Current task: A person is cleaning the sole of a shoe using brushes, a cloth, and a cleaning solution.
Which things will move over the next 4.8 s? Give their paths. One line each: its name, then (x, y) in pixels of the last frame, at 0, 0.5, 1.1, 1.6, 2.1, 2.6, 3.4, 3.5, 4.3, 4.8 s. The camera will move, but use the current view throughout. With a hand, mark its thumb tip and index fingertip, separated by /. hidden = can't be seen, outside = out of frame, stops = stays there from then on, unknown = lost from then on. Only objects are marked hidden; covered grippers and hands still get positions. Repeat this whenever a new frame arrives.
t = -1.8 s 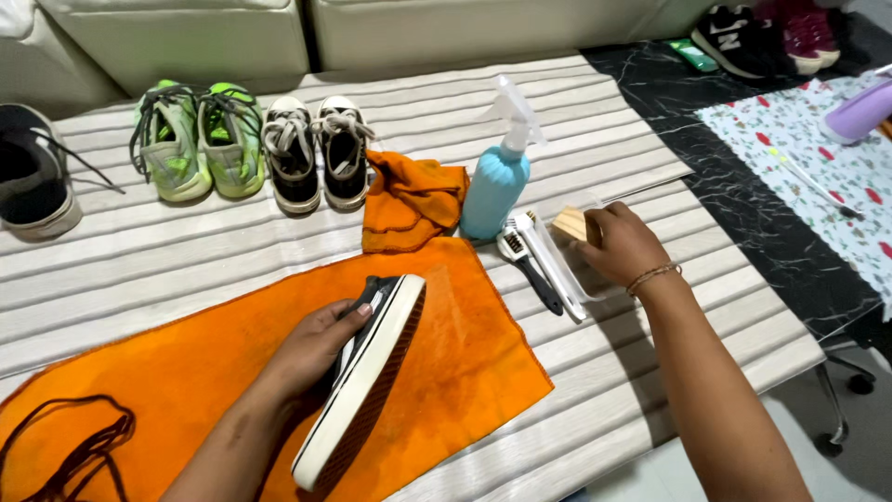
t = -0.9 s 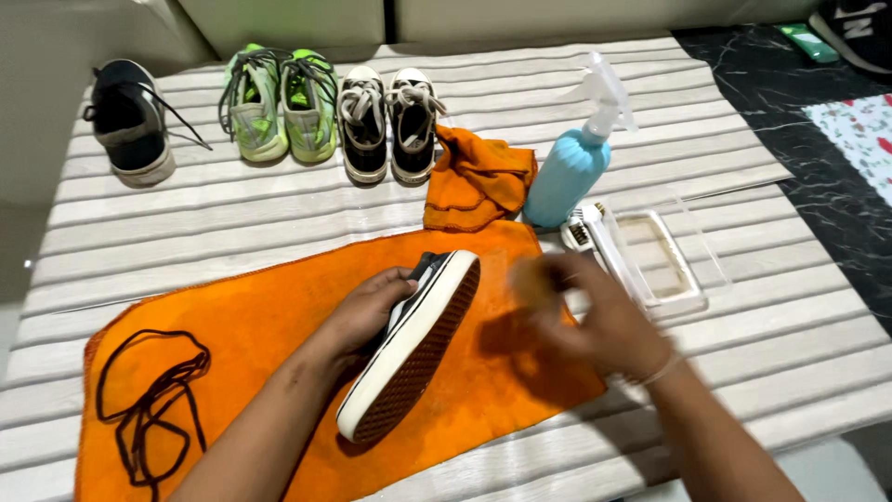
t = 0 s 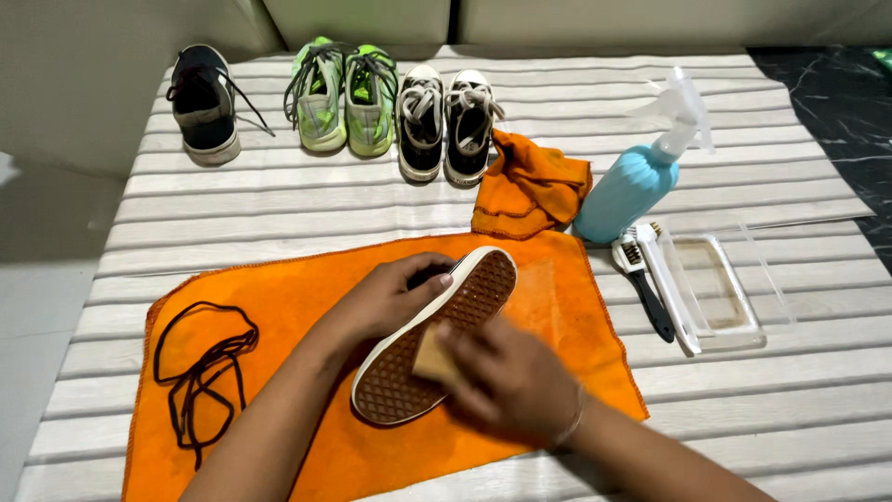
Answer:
small wooden scrub brush: (439, 356) (474, 316) (471, 315) (484, 289) (434, 340) (455, 311) (506, 286) (477, 339) (463, 364) (498, 308)
right hand: (443, 384)/(440, 329) (484, 344)/(477, 296) (480, 336)/(467, 297) (488, 312)/(469, 274) (440, 362)/(426, 328) (462, 337)/(450, 300) (493, 311)/(505, 262) (455, 373)/(471, 306) (450, 401)/(454, 337) (484, 336)/(491, 283)

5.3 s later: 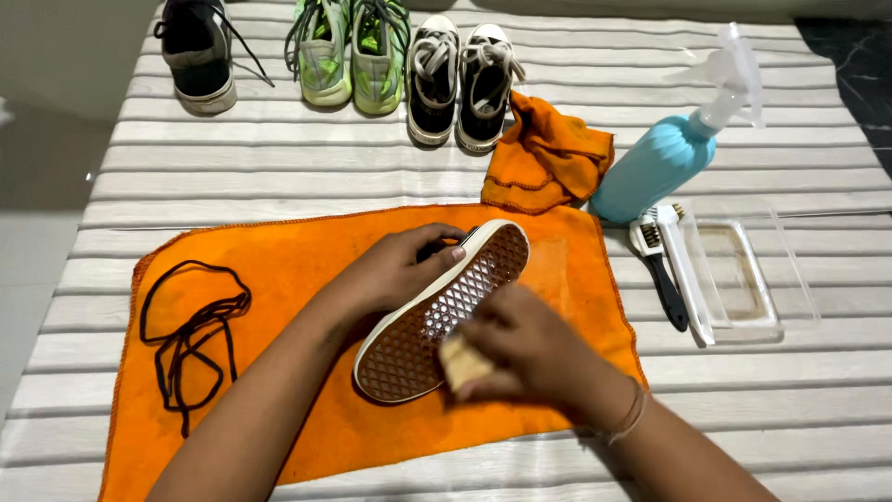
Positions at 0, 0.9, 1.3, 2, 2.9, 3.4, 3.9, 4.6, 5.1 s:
small wooden scrub brush: (468, 363) (512, 268) (531, 245) (526, 236) (503, 254) (518, 242) (515, 270) (535, 266) (527, 290)
right hand: (455, 399)/(457, 331) (486, 297)/(510, 242) (513, 267)/(533, 215) (510, 260)/(528, 210) (486, 279)/(508, 232) (499, 267)/(525, 220) (498, 299)/(513, 247) (518, 294)/(528, 242) (515, 313)/(523, 264)

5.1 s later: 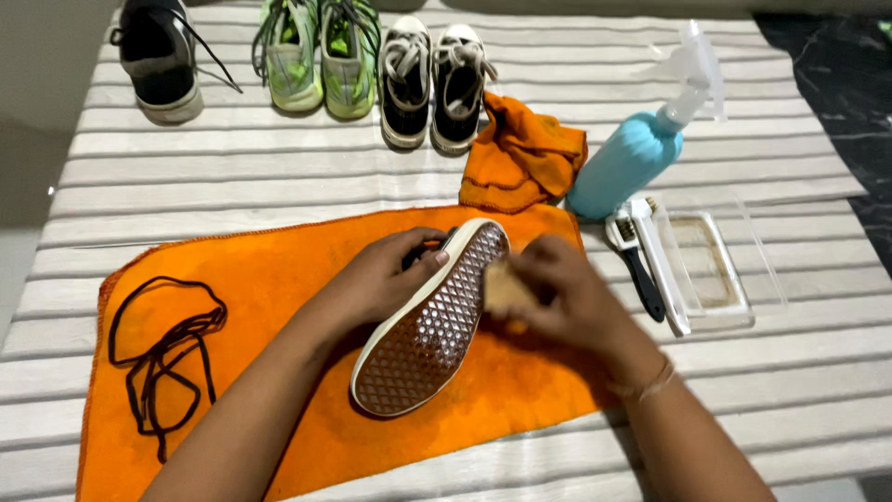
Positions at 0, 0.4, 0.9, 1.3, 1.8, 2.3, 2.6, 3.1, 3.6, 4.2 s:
small wooden scrub brush: (509, 289) (515, 273) (525, 237) (515, 236) (509, 220) (450, 299) (468, 275) (429, 352) (433, 336) (410, 370)
right hand: (498, 312)/(504, 262) (500, 300)/(502, 246) (514, 257)/(525, 214) (502, 262)/(516, 214) (502, 241)/(521, 192) (452, 331)/(454, 275) (466, 303)/(472, 254) (427, 381)/(405, 332) (433, 376)/(425, 310) (401, 412)/(392, 344)

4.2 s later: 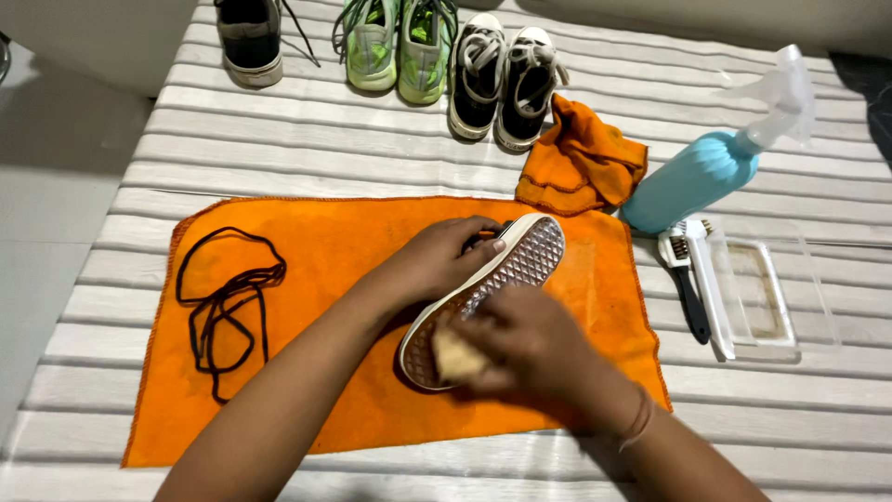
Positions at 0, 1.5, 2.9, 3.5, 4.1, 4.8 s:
small wooden scrub brush: (460, 351) (503, 335) (563, 261) (544, 296) (572, 268) (779, 251)
left hand: (501, 246)/(503, 232) (500, 249)/(502, 230) (516, 266)/(501, 233) (513, 266)/(503, 232) (516, 269)/(509, 231) (510, 263)/(513, 241)
right hand: (445, 390)/(447, 322) (484, 367)/(491, 309) (550, 278)/(572, 229) (532, 321)/(539, 268) (552, 291)/(571, 240) (759, 259)/(789, 257)

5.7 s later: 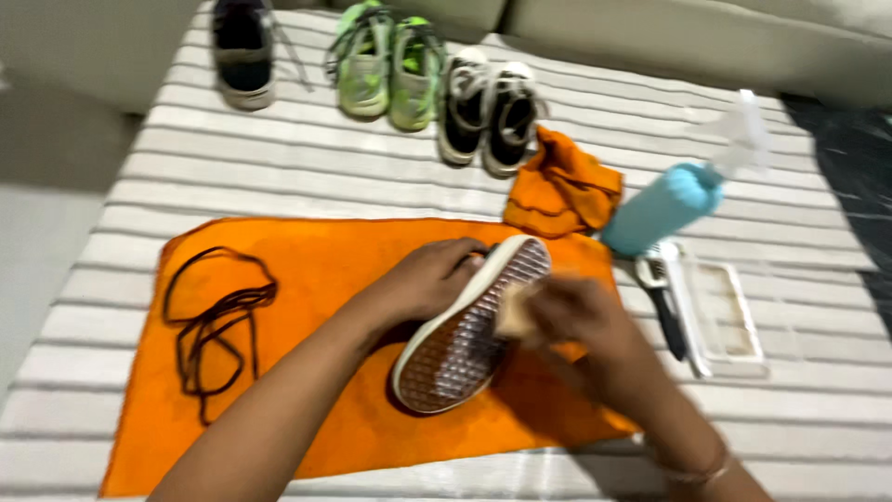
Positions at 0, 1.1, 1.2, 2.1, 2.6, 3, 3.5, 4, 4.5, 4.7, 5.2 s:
small wooden scrub brush: (520, 311) (449, 351) (464, 339) (460, 344) (483, 334) (464, 339) (458, 352) (439, 368) (443, 352) (461, 353) (446, 369)
left hand: (483, 263)/(490, 253) (476, 259)/(490, 250) (477, 260)/(488, 250) (478, 263)/(488, 251) (480, 261)/(490, 249) (500, 268)/(492, 258) (505, 284)/(486, 263) stops
right hand: (534, 342)/(530, 300) (458, 373)/(448, 337) (471, 355)/(462, 320) (470, 363)/(457, 326) (490, 359)/(487, 317) (471, 363)/(468, 324) (465, 374)/(462, 343) (442, 393)/(446, 356) (447, 373)/(449, 341) (466, 375)/(470, 345) (454, 389)/(438, 354)

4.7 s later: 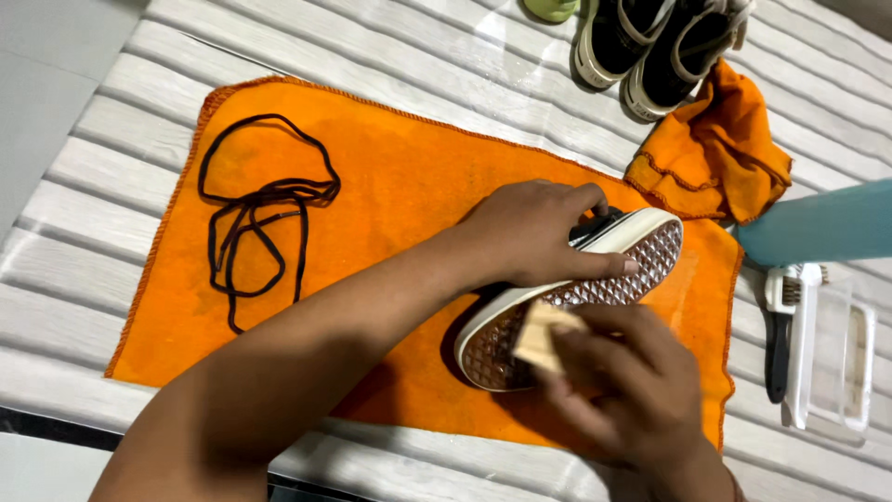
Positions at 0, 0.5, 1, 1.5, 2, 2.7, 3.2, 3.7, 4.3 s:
small wooden scrub brush: (548, 337) (525, 352) (500, 377) (501, 361) (508, 344) (504, 349) (499, 394) (563, 326) (587, 357)
right hand: (546, 366)/(563, 332) (528, 377)/(523, 333) (494, 401)/(493, 358) (506, 383)/(500, 344) (503, 366)/(512, 324) (490, 370)/(514, 331) (482, 435)/(487, 389) (564, 350)/(567, 314) (555, 392)/(595, 362)

